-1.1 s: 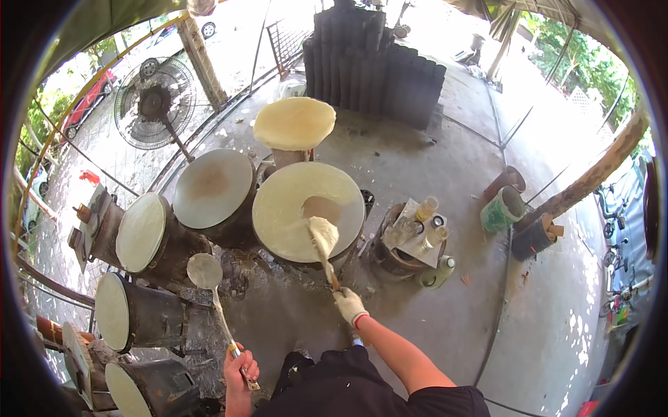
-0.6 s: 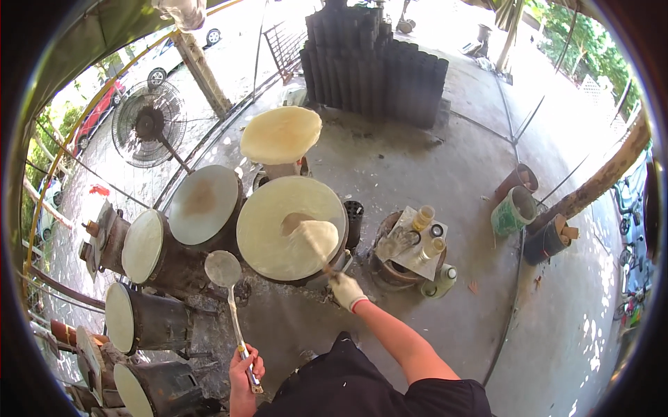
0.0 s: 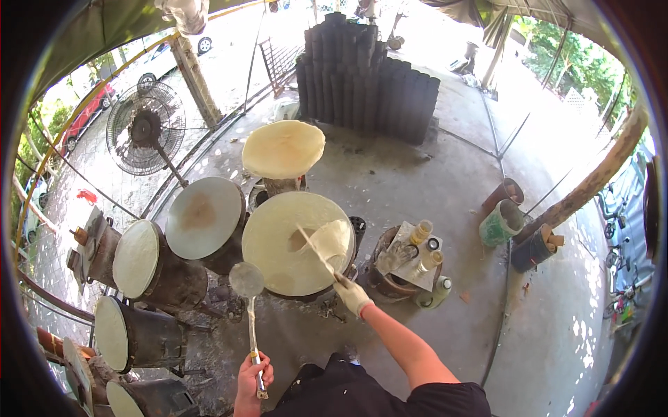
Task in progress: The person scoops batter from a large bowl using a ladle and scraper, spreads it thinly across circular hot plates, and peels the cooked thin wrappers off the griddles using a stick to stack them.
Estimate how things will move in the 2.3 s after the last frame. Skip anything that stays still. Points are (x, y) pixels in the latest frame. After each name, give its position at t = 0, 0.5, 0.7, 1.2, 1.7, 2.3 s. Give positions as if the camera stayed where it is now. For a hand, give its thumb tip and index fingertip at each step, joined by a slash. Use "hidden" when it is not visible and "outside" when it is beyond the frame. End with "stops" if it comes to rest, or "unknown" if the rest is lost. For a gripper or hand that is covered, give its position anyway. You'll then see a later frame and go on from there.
long-handled metal ladle: (252, 318) (263, 321) (273, 321) (266, 304) (271, 288) (193, 232)
flat wooden scraper stick: (329, 267) (338, 268) (336, 256) (325, 270) (344, 289) (284, 243)
left hand: (263, 363)/(261, 358) (268, 357)/(269, 353) (276, 355)/(278, 353) (285, 333)/(282, 334) (279, 322)/(276, 326) (201, 271)/(201, 270)
right hand: (339, 282)/(339, 273) (342, 279)/(342, 273) (337, 264)/(336, 260) (341, 277)/(338, 274) (343, 296)/(341, 290) (288, 263)/(290, 254)

